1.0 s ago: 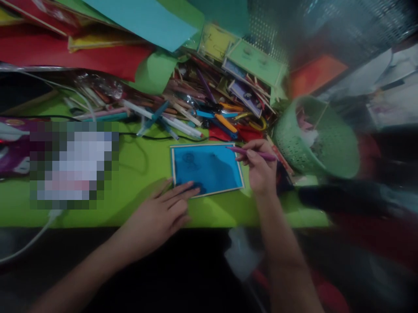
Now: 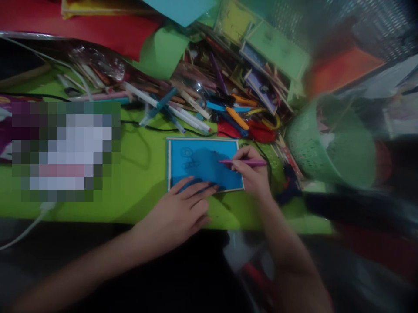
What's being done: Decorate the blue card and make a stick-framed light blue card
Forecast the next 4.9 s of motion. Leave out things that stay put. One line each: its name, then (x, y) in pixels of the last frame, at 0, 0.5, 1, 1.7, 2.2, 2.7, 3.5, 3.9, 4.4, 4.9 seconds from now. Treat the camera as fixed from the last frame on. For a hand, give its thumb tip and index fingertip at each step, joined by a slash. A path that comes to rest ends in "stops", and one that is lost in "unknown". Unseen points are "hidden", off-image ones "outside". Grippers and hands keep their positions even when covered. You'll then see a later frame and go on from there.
left hand: (207, 212)/(204, 213) (212, 208)/(209, 207) stops

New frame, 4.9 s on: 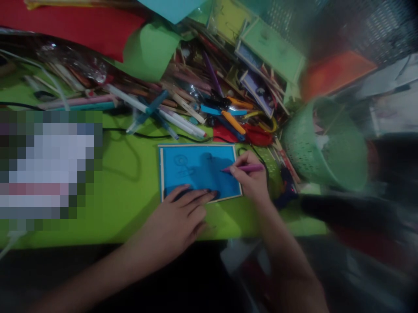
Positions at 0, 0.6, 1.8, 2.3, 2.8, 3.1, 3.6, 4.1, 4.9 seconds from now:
pink pen: (242, 169) (242, 169) (241, 170) (240, 170) (244, 168) (245, 169) (243, 169) (259, 164) (225, 189)
left hand: (208, 218)/(206, 216) (207, 218)/(205, 217) (209, 218)/(207, 215) (210, 218)/(206, 217) (209, 218)/(206, 216) (208, 218)/(205, 217) (208, 220)/(205, 219) (156, 227)/(158, 231) (166, 226)/(168, 220)
right hand: (231, 167)/(236, 169) (231, 168)/(236, 168) (230, 169)/(234, 170) (228, 169)/(232, 170) (232, 166)/(238, 167) (232, 167)/(238, 168) (232, 167)/(237, 168) (248, 158)/(252, 158) (214, 186)/(220, 184)

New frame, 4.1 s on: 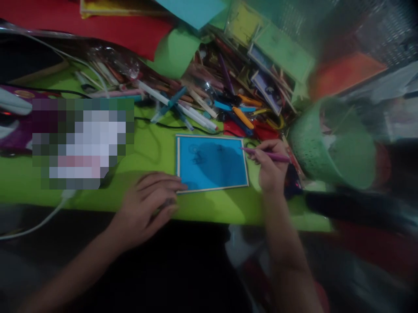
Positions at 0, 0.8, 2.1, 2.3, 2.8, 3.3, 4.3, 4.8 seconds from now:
pink pen: (266, 155) (234, 175) (224, 176) stops
right hand: (255, 149)/(259, 150) (224, 171)/(229, 171) (215, 174)/(220, 174) stops

